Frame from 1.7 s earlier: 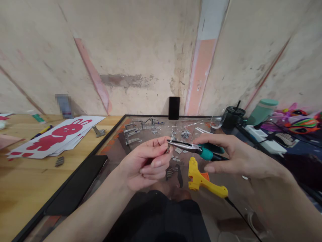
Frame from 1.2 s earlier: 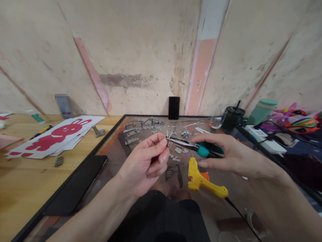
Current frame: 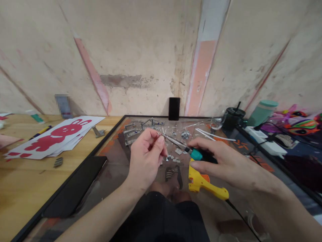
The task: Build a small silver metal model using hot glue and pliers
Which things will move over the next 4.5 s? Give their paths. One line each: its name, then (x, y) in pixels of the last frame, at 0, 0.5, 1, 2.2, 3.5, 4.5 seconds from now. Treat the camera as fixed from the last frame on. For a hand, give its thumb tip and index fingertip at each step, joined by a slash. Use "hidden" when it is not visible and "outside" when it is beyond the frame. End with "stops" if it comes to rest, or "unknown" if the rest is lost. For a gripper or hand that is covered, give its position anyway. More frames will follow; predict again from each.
teal-handled needle-nose pliers: (196, 154) (202, 148) (202, 156) (199, 152) (191, 153) (200, 152)
small thin silver metal piece: (163, 134) (166, 142) (167, 147) (162, 134) (161, 134) (169, 140)
left hand: (166, 138)/(162, 142) (168, 142)/(168, 145) (167, 158)/(167, 157) (162, 135)/(160, 140) (162, 137)/(163, 141) (167, 140)/(167, 144)
right hand: (191, 163)/(185, 151) (201, 159)/(192, 148) (203, 176)/(189, 152) (192, 165)/(188, 148) (186, 161)/(183, 153) (194, 163)/(188, 151)

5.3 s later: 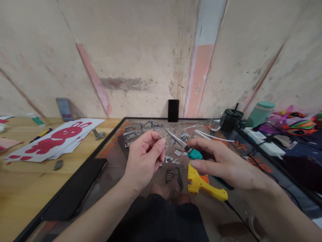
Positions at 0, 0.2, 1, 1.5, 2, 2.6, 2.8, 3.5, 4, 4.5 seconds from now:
small thin silver metal piece: (162, 137) (162, 138) (162, 138) (164, 138) (164, 139) (164, 139) (159, 136) (165, 139) (168, 142) (169, 143)
left hand: (165, 139)/(162, 144) (163, 142)/(163, 146) (164, 141)/(164, 147) (165, 141)/(165, 148) (165, 141)/(164, 148) (163, 145)/(165, 148) (163, 139)/(163, 143) (168, 141)/(163, 141) (171, 144)/(164, 146) (172, 144)/(163, 144)
right hand: (190, 163)/(186, 157) (187, 163)/(185, 159) (187, 161)/(182, 153) (187, 160)/(182, 149) (187, 160)/(182, 150) (185, 160)/(183, 161) (186, 156)/(183, 155) (185, 163)/(182, 158) (191, 166)/(185, 158) (193, 166)/(185, 156)

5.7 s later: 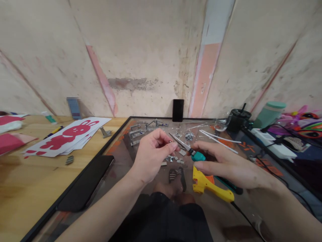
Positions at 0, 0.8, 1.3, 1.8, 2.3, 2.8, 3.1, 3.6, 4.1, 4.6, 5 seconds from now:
small thin silver metal piece: (175, 143) (173, 142) (177, 144) (176, 144) (176, 143) (177, 146) (169, 142) (169, 142) (168, 135) (170, 137) (163, 133)
left hand: (177, 144)/(171, 145) (177, 143)/(171, 145) (181, 145)/(172, 146) (179, 145)/(172, 146) (178, 143)/(170, 144) (177, 148)/(174, 151) (173, 137)/(166, 138) (171, 136)/(167, 137) (170, 135)/(170, 127) (173, 138)/(172, 135) (167, 133)/(164, 132)
right hand: (193, 164)/(189, 160) (191, 160)/(187, 159) (191, 158)/(188, 157) (192, 160)/(190, 158) (195, 162)/(191, 161) (195, 164)/(195, 166) (193, 157)/(189, 154) (193, 160)/(190, 157) (194, 161)/(188, 151) stops

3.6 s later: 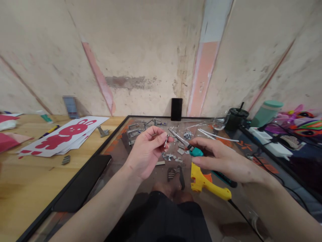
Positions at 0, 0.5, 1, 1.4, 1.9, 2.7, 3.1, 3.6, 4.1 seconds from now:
teal-handled needle-nose pliers: (197, 153) (197, 153) (198, 153) (196, 153) (194, 154) (192, 156) (189, 158) (187, 155) (189, 154)
small thin silver metal piece: (167, 141) (166, 134) (167, 135) (160, 132) (163, 131) stops
left hand: (169, 134)/(164, 135) (168, 133)/(168, 126) (171, 136)/(169, 134) (165, 131)/(162, 131) (168, 134)/(165, 131) stops
right hand: (191, 159)/(187, 155) (191, 160)/(186, 149) (192, 160)/(186, 148) (190, 160)/(186, 149) (189, 160)/(184, 149) (186, 160)/(183, 160) (185, 158)/(184, 162) (181, 160)/(180, 159) (183, 157)/(182, 155)

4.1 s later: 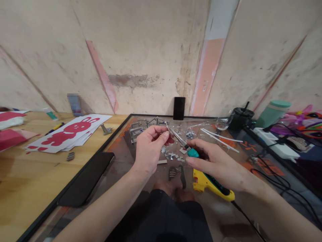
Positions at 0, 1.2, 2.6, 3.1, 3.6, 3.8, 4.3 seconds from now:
right hand: (186, 157)/(185, 155) (190, 159)/(185, 150) (189, 154)/(186, 151) (188, 158)/(184, 154) (189, 156)/(186, 151) (189, 155)/(187, 147) (187, 155)/(186, 151)

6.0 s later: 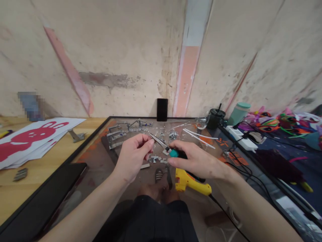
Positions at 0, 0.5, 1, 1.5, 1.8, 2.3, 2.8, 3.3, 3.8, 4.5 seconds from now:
teal-handled needle-nose pliers: (174, 153) (178, 148) (180, 152) (181, 149) (183, 149) (182, 151) (182, 152) (178, 152) stops
small thin silver metal piece: (151, 137) (149, 131) (152, 139) (152, 138) (150, 137) (150, 137) stops
left hand: (154, 140)/(152, 146) (151, 137)/(153, 139) (158, 146)/(154, 148) (155, 142)/(158, 144) (153, 139)/(156, 143) (152, 138)/(152, 143) (152, 139)/(152, 145) (150, 137)/(149, 145) (152, 139)/(152, 148) (151, 140)/(154, 148)
right hand: (169, 159)/(168, 155) (170, 153)/(171, 150) (173, 160)/(170, 150) (176, 157)/(172, 148) (178, 155)/(174, 146) (176, 157)/(172, 148) (176, 160)/(172, 151) (172, 159)/(170, 150) (170, 160)/(167, 151) (170, 159)/(169, 153)

